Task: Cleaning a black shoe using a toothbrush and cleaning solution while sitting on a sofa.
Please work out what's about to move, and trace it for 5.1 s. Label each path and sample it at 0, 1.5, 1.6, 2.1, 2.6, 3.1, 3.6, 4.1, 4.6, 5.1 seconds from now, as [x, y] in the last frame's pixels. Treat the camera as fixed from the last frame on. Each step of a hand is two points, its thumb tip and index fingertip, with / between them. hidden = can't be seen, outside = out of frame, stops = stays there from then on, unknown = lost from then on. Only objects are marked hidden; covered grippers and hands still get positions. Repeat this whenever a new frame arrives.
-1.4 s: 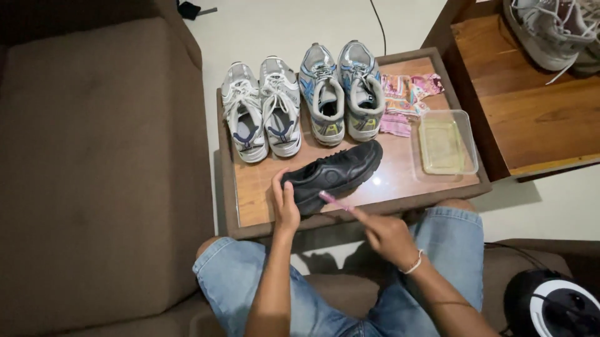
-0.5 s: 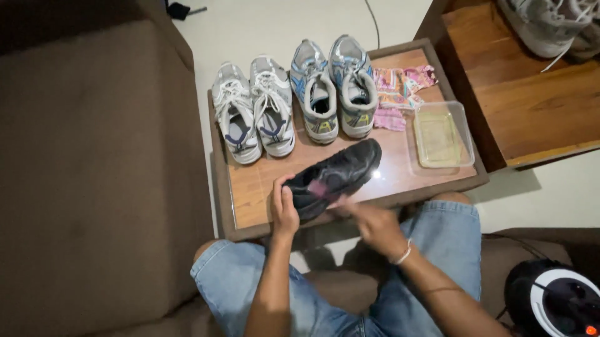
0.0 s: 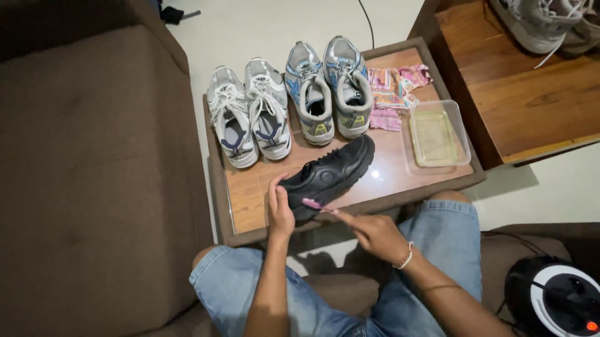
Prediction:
pink toothbrush: [331, 212] [332, 212] [350, 189] [338, 199] [346, 201] [374, 182] [377, 182] [349, 183] [354, 191] [356, 197]
right hand: [356, 222]/[341, 210] [356, 223]/[342, 212] [362, 211]/[349, 196] [351, 213]/[339, 202] [373, 212]/[362, 203] [384, 198]/[374, 185] [383, 207]/[374, 196] [359, 211]/[347, 194] [366, 212]/[354, 196] [375, 210]/[366, 198]

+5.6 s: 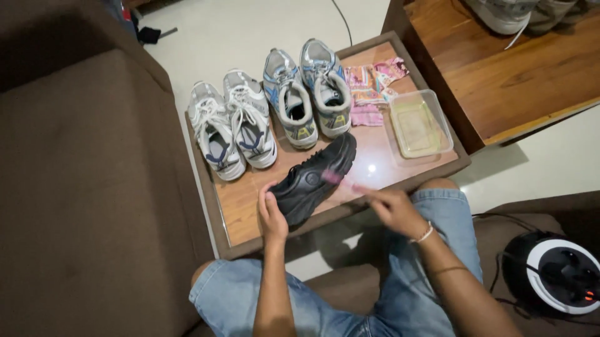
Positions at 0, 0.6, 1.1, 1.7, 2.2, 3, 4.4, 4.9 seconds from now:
black shoe: [312, 180] [311, 182] [314, 183] [317, 182] [314, 185] [328, 190] stops
pink toothbrush: [352, 186] [355, 185] [366, 176] [371, 165] [366, 174] [429, 141] [397, 168] [395, 166]
left hand: [266, 192]/[274, 183] [266, 194]/[274, 184] [269, 196]/[276, 185] [274, 192]/[278, 181] [273, 195]/[277, 184] [305, 213]/[288, 191] unknown
right hand: [369, 198]/[359, 186] [373, 191]/[364, 182] [381, 185]/[370, 173] [385, 180]/[376, 170] [382, 187]/[371, 176] [436, 164]/[431, 145] [412, 182]/[395, 167] [413, 180]/[398, 164]

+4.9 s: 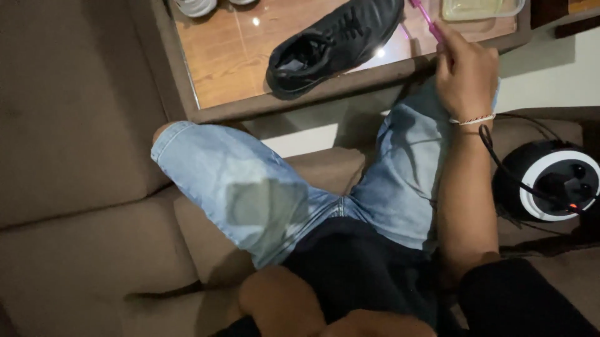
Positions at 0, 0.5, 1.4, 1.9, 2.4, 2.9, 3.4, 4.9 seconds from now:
black shoe: [336, 43] [336, 43] [322, 34] [325, 26] [325, 26] [324, 26] [318, 27] [318, 29]
pink toothbrush: [430, 23] [490, 12] [376, 58] [377, 44] [339, 46] [364, 37] [385, 39] [362, 43]
right hand: [447, 49]/[435, 21] [490, 40]/[498, 11] [401, 79]/[391, 60] [385, 80]/[375, 57] [350, 83]/[340, 78] [369, 81]/[359, 73] [393, 71]/[385, 52] [378, 67]/[370, 54]

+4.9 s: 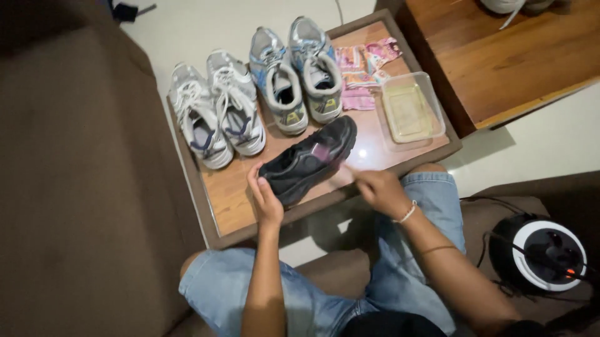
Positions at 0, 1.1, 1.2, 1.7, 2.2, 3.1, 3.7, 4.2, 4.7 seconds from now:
black shoe: [307, 160] [323, 161] [321, 161] [322, 159] [321, 162] stops
pink toothbrush: [341, 165] [365, 151] [365, 147] [363, 148] [378, 146] [426, 116] [378, 143] [365, 154] [364, 149]
left hand: [256, 178]/[258, 164] [313, 192]/[289, 163] [312, 191]/[287, 163] [314, 193]/[287, 163] [312, 195]/[287, 166] [314, 194]/[287, 165] [313, 193]/[287, 163] [313, 193]/[286, 163] [306, 186]/[280, 161]
right hand: [358, 179]/[349, 170] [380, 167]/[368, 150] [379, 166]/[367, 150] [379, 166]/[367, 149] [390, 161]/[381, 150] [429, 147]/[421, 128] [394, 162]/[382, 144] [382, 167]/[371, 153] [379, 167]/[370, 153]

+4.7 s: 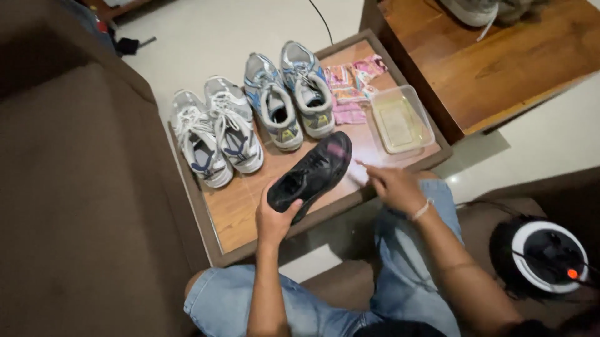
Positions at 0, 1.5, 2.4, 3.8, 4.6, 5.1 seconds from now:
black shoe: [311, 176] [303, 175] [299, 174] [319, 182] stops
pink toothbrush: [356, 161] [329, 195] [348, 169] [414, 126] [418, 147] [381, 159]
left hand: [302, 199]/[275, 176] [252, 194]/[262, 178] [250, 189]/[260, 177] [280, 215]/[280, 206] unknown
right hand: [372, 178]/[362, 165] [355, 201]/[346, 195] [361, 182]/[350, 170] [419, 155]/[414, 135] [420, 152]/[415, 137] [393, 178]/[386, 158]

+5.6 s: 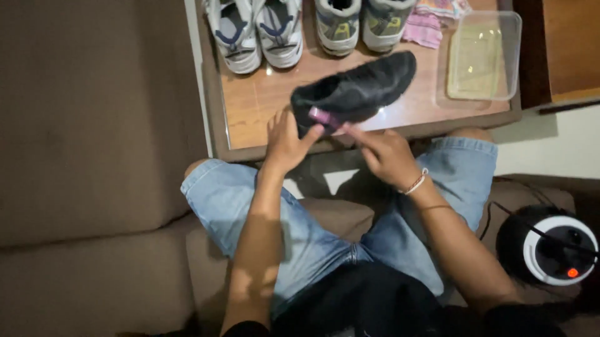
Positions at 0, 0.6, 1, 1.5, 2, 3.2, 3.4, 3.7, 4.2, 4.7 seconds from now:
black shoe: [353, 93] [346, 95] [350, 95] [347, 95] [343, 96] [343, 96] [342, 95] [344, 97] [347, 110] [346, 107]
pink toothbrush: [341, 126] [364, 108] [353, 112] [326, 119] [390, 93] [404, 97] [397, 108] [419, 90] [408, 104] [402, 102]
left hand: [324, 133]/[300, 107] [308, 122]/[288, 110] [326, 142]/[290, 109] [331, 140]/[295, 109] [323, 135]/[288, 104] [318, 133]/[281, 109] [319, 133]/[282, 107] [322, 134]/[283, 107] [318, 144]/[290, 107] [315, 142]/[289, 106]
right hand: [359, 149]/[343, 130] [375, 132]/[365, 112] [369, 137]/[355, 121] [348, 137]/[329, 125] [396, 129]/[390, 112] [406, 127]/[402, 119] [408, 126]/[403, 112] [419, 119]/[416, 101] [415, 128]/[408, 113] [412, 124]/[406, 108]

